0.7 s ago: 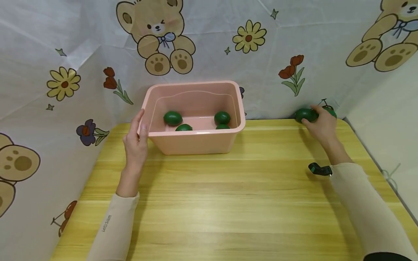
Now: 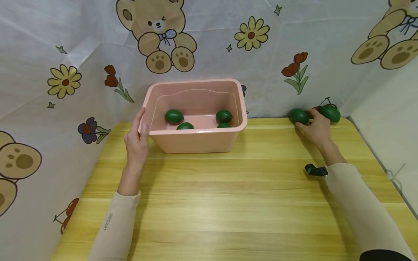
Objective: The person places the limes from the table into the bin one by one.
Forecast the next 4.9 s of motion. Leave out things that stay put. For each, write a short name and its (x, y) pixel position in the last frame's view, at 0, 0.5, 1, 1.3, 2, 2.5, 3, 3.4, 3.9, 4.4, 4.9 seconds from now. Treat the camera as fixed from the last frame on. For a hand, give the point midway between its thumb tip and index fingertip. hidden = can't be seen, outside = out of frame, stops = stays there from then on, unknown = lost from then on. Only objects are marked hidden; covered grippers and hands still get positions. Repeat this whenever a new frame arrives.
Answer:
green lime: (298, 116) (297, 118) (287, 116) (246, 129) (248, 133) (263, 113) (257, 90) (236, 84) (188, 116) stops
right hand: (305, 117) (305, 118) (297, 113) (275, 118) (247, 132) (263, 111) (258, 88) (238, 80) (258, 92) (298, 100) (336, 99)

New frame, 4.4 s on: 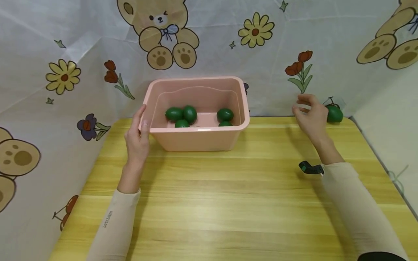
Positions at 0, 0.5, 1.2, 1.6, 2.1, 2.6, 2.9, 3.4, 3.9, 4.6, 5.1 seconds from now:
green lime: (334, 114) (334, 114) (328, 114) (325, 114) (316, 105) (309, 97) (306, 92) (288, 82) (257, 78) (227, 96) (222, 103)
right hand: (301, 100) (340, 99) (333, 108) (329, 109) (319, 101) (311, 92) (307, 88) (289, 79) (257, 75) (237, 83) (261, 95)

